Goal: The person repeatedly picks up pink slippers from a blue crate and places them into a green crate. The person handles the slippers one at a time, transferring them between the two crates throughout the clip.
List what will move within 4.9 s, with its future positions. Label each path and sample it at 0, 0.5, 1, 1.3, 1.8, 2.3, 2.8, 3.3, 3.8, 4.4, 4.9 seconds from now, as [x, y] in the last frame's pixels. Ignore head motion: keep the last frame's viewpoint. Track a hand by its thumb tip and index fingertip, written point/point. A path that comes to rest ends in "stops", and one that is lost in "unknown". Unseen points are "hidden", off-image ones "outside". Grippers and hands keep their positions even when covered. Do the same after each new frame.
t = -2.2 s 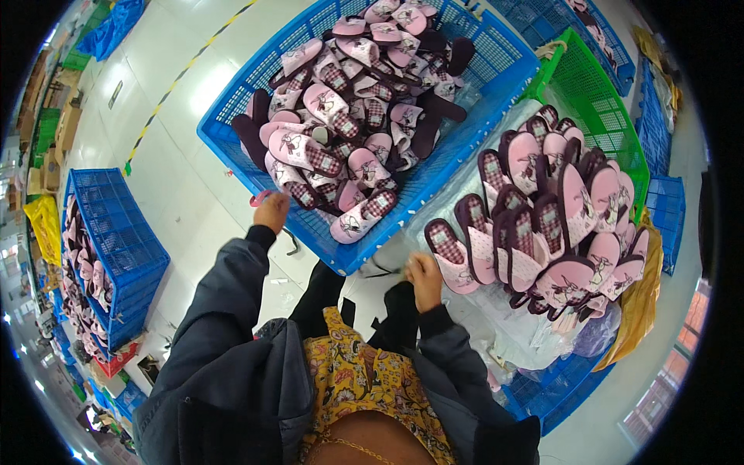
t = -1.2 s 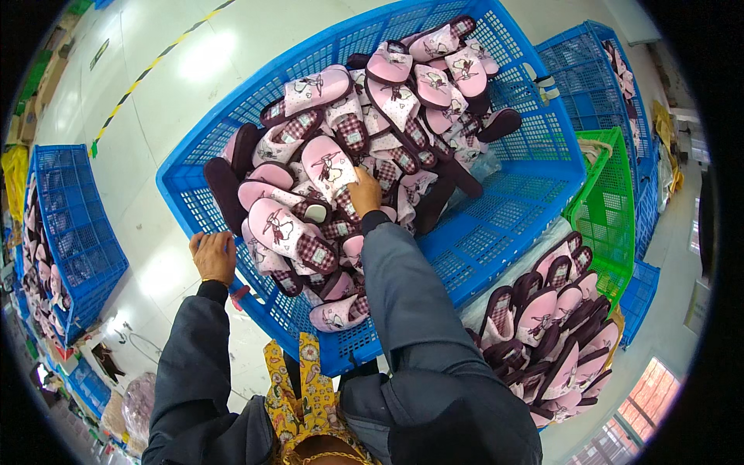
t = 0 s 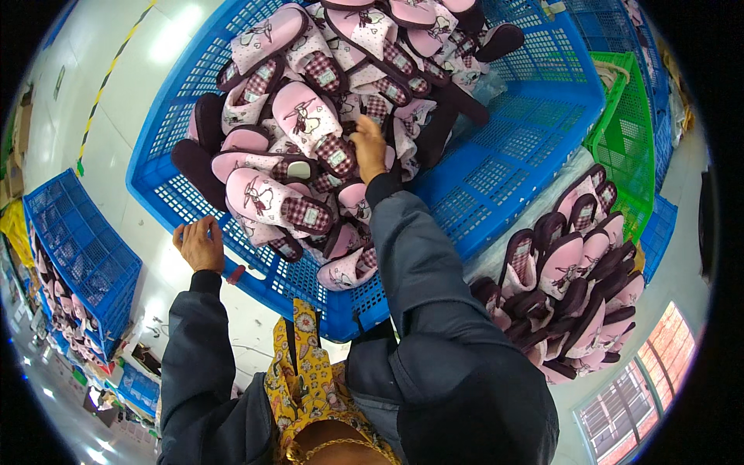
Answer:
pink cartoon slipper with plaid insole: [314, 128] [314, 128] [314, 128] [314, 128] [309, 124] [273, 182] [488, 438] [555, 369] [568, 328] [569, 386] hidden
pink cartoon slipper with plaid insole: hidden [381, 113] [390, 153] [363, 117] [349, 107] [343, 141] [510, 398] [556, 366] [565, 330] hidden hidden
left hand: [213, 223]/[212, 223] [212, 218]/[210, 216] [211, 220]/[211, 221] [212, 220]/[211, 218] [217, 222]/[217, 221] [217, 211]/[215, 210] [226, 211]/[226, 209] [292, 324]/[286, 323] [300, 351]/[296, 352] [324, 333]/[317, 331] [255, 244]/[252, 240]
right hand: [352, 132]/[358, 116] [382, 102]/[398, 106] [403, 162]/[401, 162] [377, 133]/[382, 125] [345, 136]/[363, 109] [329, 189]/[327, 160] [469, 414]/[488, 412] [545, 364]/[550, 365] [560, 322]/[566, 321] [501, 393]/[505, 387] [399, 338]/[399, 329]

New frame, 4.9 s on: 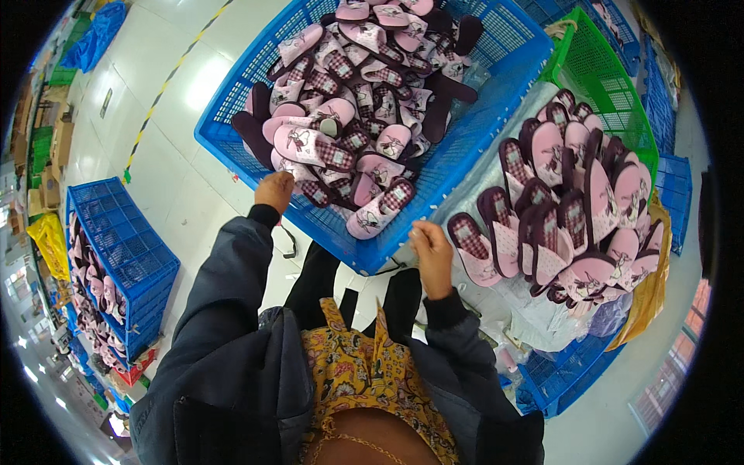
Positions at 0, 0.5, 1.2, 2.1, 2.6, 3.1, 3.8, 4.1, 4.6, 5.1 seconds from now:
pink cartoon slipper with plaid insole: hidden hidden [410, 131] [374, 135] [380, 137] [380, 137] [380, 137] [382, 137] [381, 119] [399, 209]
pink cartoon slipper with plaid insole: hidden hidden hidden hidden [414, 94] [394, 115] [396, 111] [395, 112] [402, 98] [447, 166]
left hand: [292, 179]/[289, 180] [258, 153]/[255, 154] [249, 160]/[247, 161] [250, 161]/[247, 162] [250, 162]/[248, 164] [252, 161]/[249, 163] [251, 159]/[248, 161] [251, 160]/[248, 161] [249, 156]/[247, 157] [261, 159]/[258, 154]
right hand: [416, 231]/[415, 226] [398, 155]/[401, 154] [411, 127]/[426, 129] [368, 140]/[373, 127] [393, 90]/[407, 82] [417, 124]/[421, 123] [403, 124]/[404, 118] [396, 135]/[404, 120] [400, 117]/[404, 116] [436, 228]/[448, 215]

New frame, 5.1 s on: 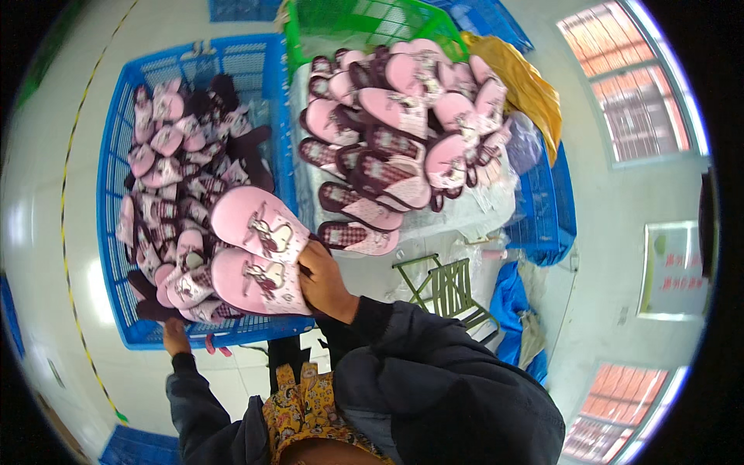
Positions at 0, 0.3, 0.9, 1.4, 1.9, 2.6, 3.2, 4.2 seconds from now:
pink cartoon slipper with plaid insole: [262, 282] [400, 240] [481, 162] [460, 161] hidden hidden hidden hidden
pink cartoon slipper with plaid insole: [262, 226] [429, 194] [501, 154] [482, 154] hidden hidden hidden hidden
pink cartoon slipper with plaid insole: hidden hidden hidden hidden hidden hidden [215, 208] [204, 260]
left hand: [179, 322]/[175, 321] [207, 344]/[208, 344] [281, 336]/[281, 336] [290, 345]/[287, 346] [243, 328]/[243, 330] [182, 322]/[182, 327] stops
right hand: [295, 268]/[292, 254] [434, 244]/[440, 228] [492, 172]/[495, 166] [470, 196]/[473, 192] [397, 309]/[401, 311] [220, 224]/[219, 224] [210, 210]/[212, 214] [204, 273]/[202, 267]

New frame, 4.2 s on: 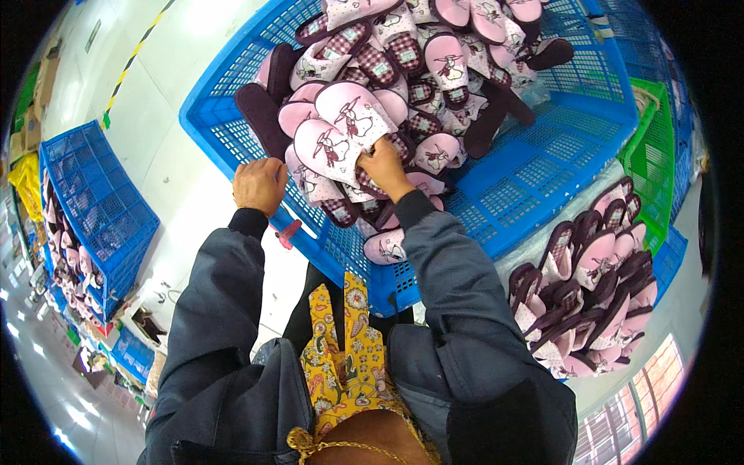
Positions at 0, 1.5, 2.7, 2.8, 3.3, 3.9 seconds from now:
pink cartoon slipper with plaid insole: [334, 157] [581, 337] [574, 293] stops
pink cartoon slipper with plaid insole: [358, 119] [584, 333] [582, 306] stops
left hand: [284, 167]/[279, 168] [367, 306]/[362, 303] [384, 251]/[379, 244] [389, 254]/[384, 246] [404, 319]/[398, 319] [451, 331]/[445, 326]
right hand: [361, 150]/[366, 139] [578, 367]/[583, 363] [436, 360]/[436, 358] [437, 360]/[438, 358] [476, 350]/[474, 348] [487, 361]/[488, 359]

